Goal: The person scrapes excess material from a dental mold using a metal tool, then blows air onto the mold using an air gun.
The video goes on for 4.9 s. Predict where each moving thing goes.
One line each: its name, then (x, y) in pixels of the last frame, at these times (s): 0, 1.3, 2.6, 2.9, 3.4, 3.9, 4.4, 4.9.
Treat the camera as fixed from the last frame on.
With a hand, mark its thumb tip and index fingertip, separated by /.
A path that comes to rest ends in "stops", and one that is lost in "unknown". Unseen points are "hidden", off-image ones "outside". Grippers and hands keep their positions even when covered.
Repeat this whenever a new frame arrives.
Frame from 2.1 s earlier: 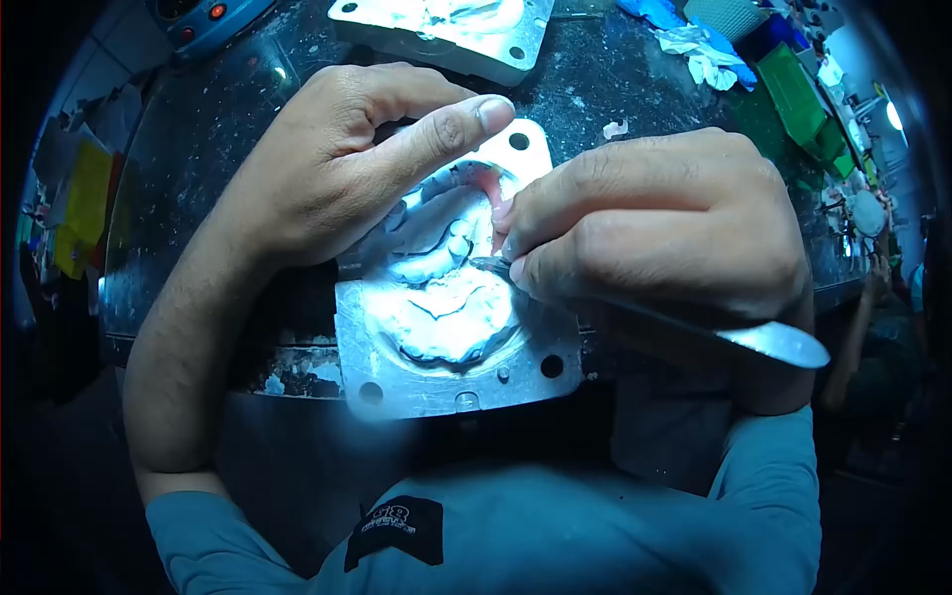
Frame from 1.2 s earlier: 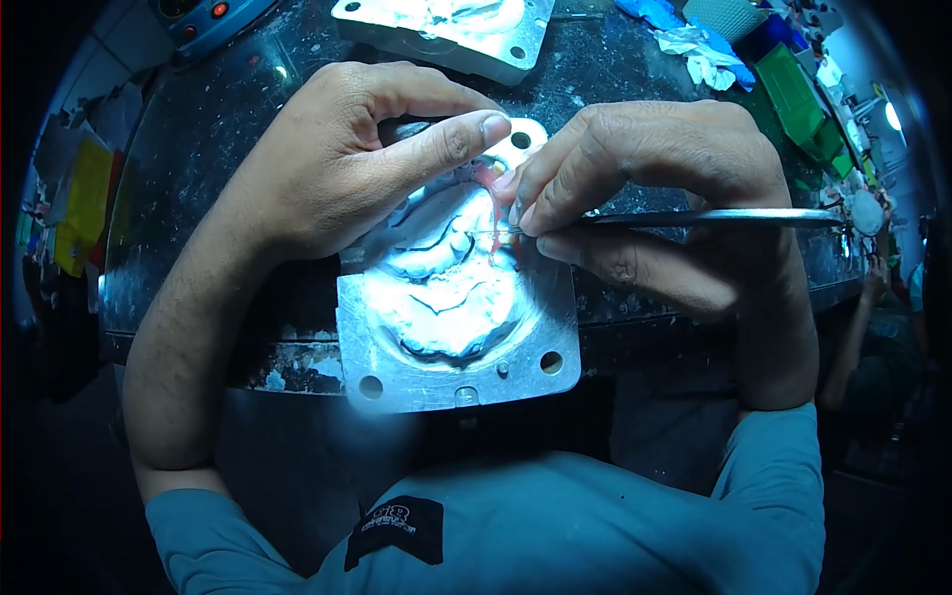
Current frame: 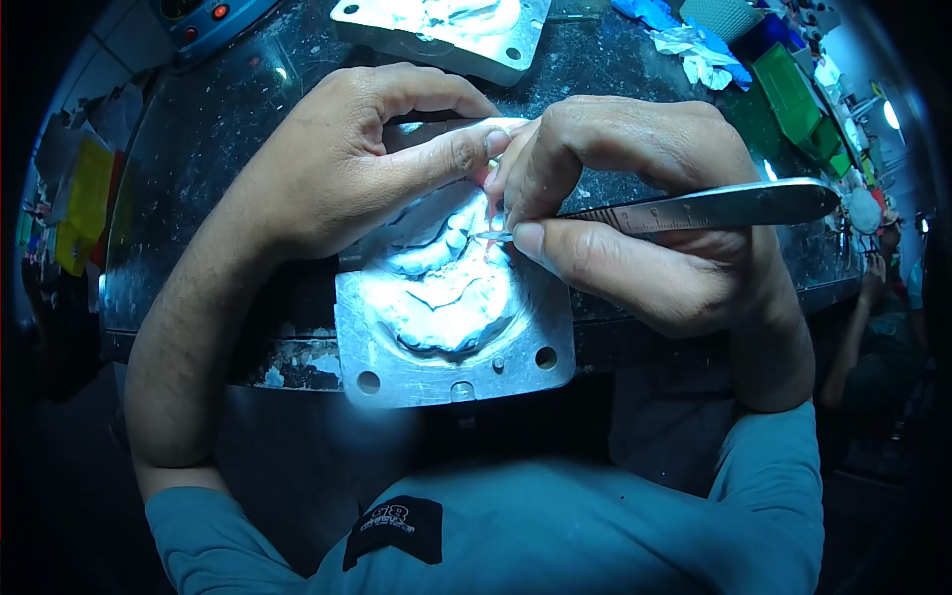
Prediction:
metal dental mold with plaster and pink denture: (449, 268) (455, 270) (459, 266) (457, 266) (460, 260) (435, 232) (461, 232) (481, 235)
metal scalpel: (662, 214) (647, 286) (658, 301) (653, 303) (680, 124) (677, 108) (670, 214) (662, 259)
left hand: (478, 159)/(486, 125) (478, 152)/(488, 126) (480, 165)/(491, 133) (488, 172)/(496, 139) (487, 152)/(497, 130) (392, 116)/(407, 83) (446, 154)/(515, 86) (441, 169)/(462, 95)
right hand: (554, 238)/(559, 226) (532, 283)/(548, 266) (549, 277)/(549, 258) (560, 286)/(551, 259) (568, 223)/(530, 183) (616, 123)/(609, 91) (590, 227)/(567, 203) (557, 275)/(561, 256)

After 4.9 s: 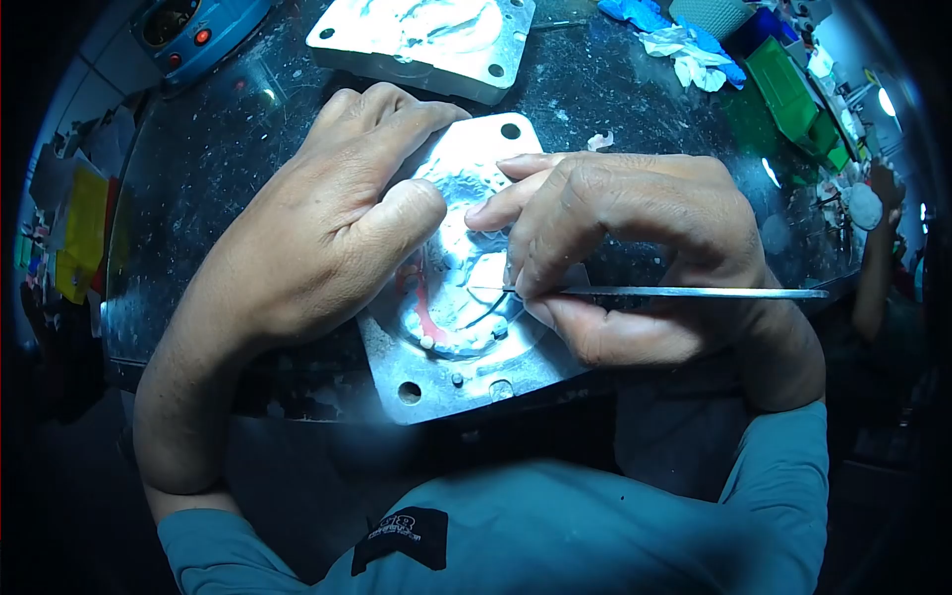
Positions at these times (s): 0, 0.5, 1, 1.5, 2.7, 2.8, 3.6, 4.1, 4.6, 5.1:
metal dental mold with plaster and pink denture: (469, 268) (469, 269) (476, 265) (481, 266) (491, 266) (491, 267) (494, 268) (501, 273) (501, 275) (465, 257)
metal scalpel: (652, 292) (651, 298) (666, 294) (671, 241) (691, 320) (701, 288) (686, 311) (699, 298) (707, 258) (706, 278)
left hand: (422, 206)/(444, 120) (423, 207)/(441, 121) (426, 324)/(454, 111) (431, 335)/(460, 111) (449, 310)/(481, 114) (460, 304)/(479, 114) (500, 386)/(487, 113) (503, 378)/(496, 118) (502, 377)/(498, 118) (414, 402)/(489, 113)
right hand: (545, 310)/(547, 293) (550, 312)/(552, 295) (544, 298)/(545, 274) (550, 283)/(560, 256) (577, 312)/(578, 272) (578, 295)/(598, 259) (576, 301)/(591, 283) (598, 299)/(609, 276) (618, 269)/(618, 257) (596, 306)/(616, 299)

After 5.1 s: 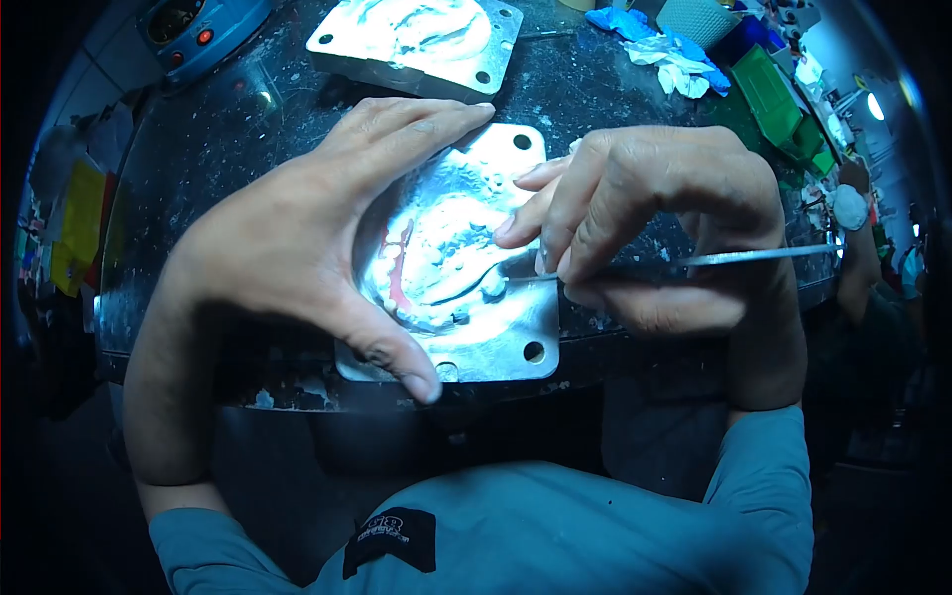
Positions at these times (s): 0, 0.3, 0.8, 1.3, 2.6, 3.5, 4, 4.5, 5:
metal dental mold with plaster and pink denture: (451, 250) (453, 251) (423, 222) (356, 198) (370, 212) (376, 214) (414, 238) (414, 241) (406, 229)
metal scalpel: (677, 263) (672, 337) (666, 209) (600, 293) (563, 285) (576, 255) (632, 265) (625, 303) (621, 268)
left hand: (400, 391)/(475, 116) (406, 391)/(449, 112) (436, 318)/(329, 162) (337, 294)/(287, 87) (397, 303)/(416, 126) (401, 298)/(409, 128) (417, 334)/(466, 154) (422, 331)/(479, 150) (442, 284)/(476, 147)
right hand: (573, 293)/(591, 283) (542, 343)/(581, 339) (560, 205)/(559, 184) (498, 268)/(487, 247) (455, 264)/(455, 242) (468, 255)/(466, 222) (501, 276)/(512, 243) (511, 285)/(517, 264) (538, 288)/(531, 262)

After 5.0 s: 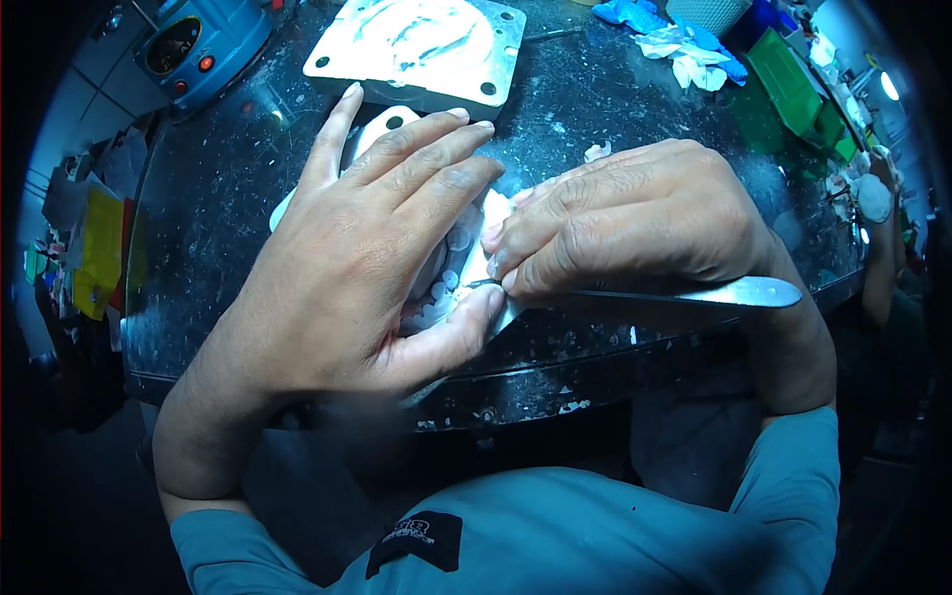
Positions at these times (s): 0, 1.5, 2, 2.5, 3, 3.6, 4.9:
metal dental mold with plaster and pink denture: (416, 256) (414, 253) (425, 256) (430, 268) (428, 266) (426, 270) (365, 266)
metal scalpel: (637, 293) (640, 331) (667, 300) (654, 324) (637, 332) (646, 319) (652, 154)
left hand: (456, 309)/(483, 166) (465, 266)/(482, 162) (490, 352)/(499, 184) (478, 355)/(505, 195) (477, 352)/(507, 193) (475, 349)/(507, 184) (325, 139)/(300, 119)
right hand: (550, 316)/(543, 288) (545, 300)/(545, 273) (544, 290)/(559, 276) (524, 326)/(539, 318) (518, 328)/(529, 320) (527, 350)/(517, 310) (555, 181)/(543, 141)

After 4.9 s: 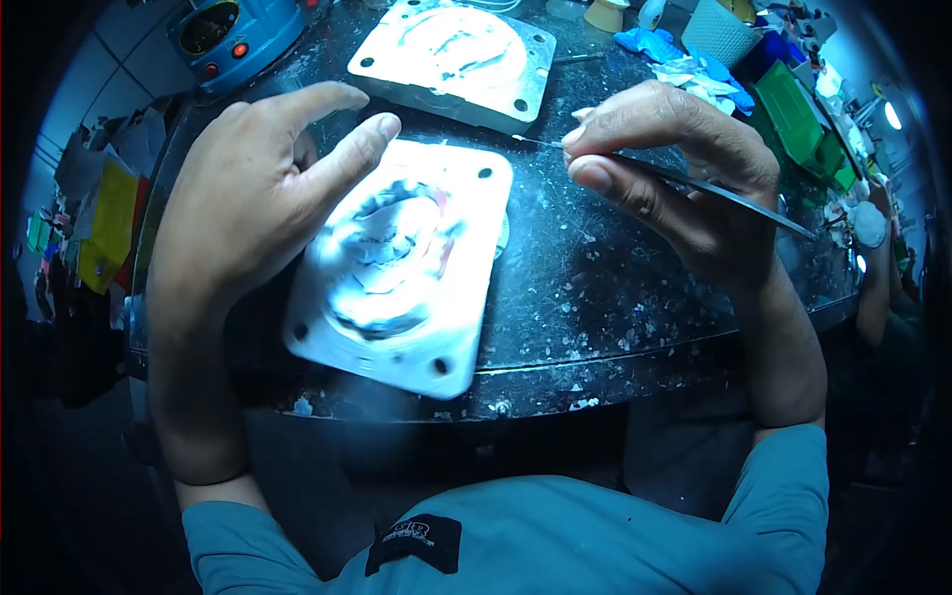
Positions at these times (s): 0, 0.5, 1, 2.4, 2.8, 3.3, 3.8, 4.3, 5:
metal dental mold with plaster and pink denture: (396, 259) (457, 259) (505, 260) (535, 266) (531, 266) (529, 264) (530, 265) (533, 264) (540, 262)
metal scalpel: (669, 174) (638, 245) (638, 275) (663, 297) (654, 294) (642, 306) (632, 314) (663, 297) (644, 294)
left hand: (374, 134)/(342, 114) (403, 209)/(344, 233) (457, 233)/(434, 138) (510, 291)/(535, 149) (511, 283)/(533, 149) (503, 262)/(525, 149) (492, 270)/(536, 151) (518, 266)/(532, 147) (506, 257)/(543, 144)
right hand: (585, 192)/(579, 156) (541, 263)/(529, 231) (561, 282)/(533, 259) (566, 295)/(555, 261) (562, 285)/(549, 259) (564, 267)/(544, 251) (559, 263)/(564, 253) (571, 265)/(572, 248) (570, 258)/(562, 237)

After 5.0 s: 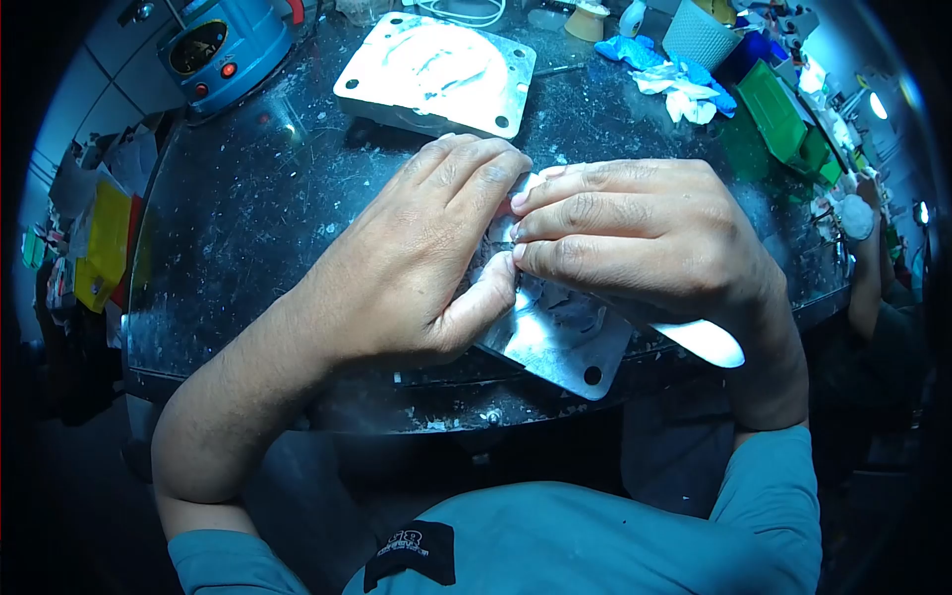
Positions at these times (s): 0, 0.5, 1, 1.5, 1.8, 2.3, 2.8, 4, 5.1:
metal dental mold with plaster and pink denture: (524, 275) (523, 278) (524, 275) (529, 271) (540, 272) (543, 276) (526, 274) (390, 228) (392, 229)
metal scalpel: (625, 302) (616, 314) (613, 315) (677, 215) (667, 204) (667, 217) (680, 186) (610, 307) (596, 287)
left hand: (491, 271)/(523, 160) (497, 265)/(518, 161) (496, 257)/(517, 164) (488, 288)/(509, 160) (481, 295)/(511, 159) (507, 325)/(517, 162) (460, 378)/(523, 165) (384, 335)/(333, 164) (396, 334)/(327, 172)
right hand: (552, 271)/(543, 251) (554, 280)/(541, 261) (550, 278)/(537, 261) (587, 223)/(585, 195) (582, 206)/(569, 181) (574, 214)/(567, 187) (581, 212)/(566, 172) (523, 276)/(520, 260) (501, 269)/(497, 247)

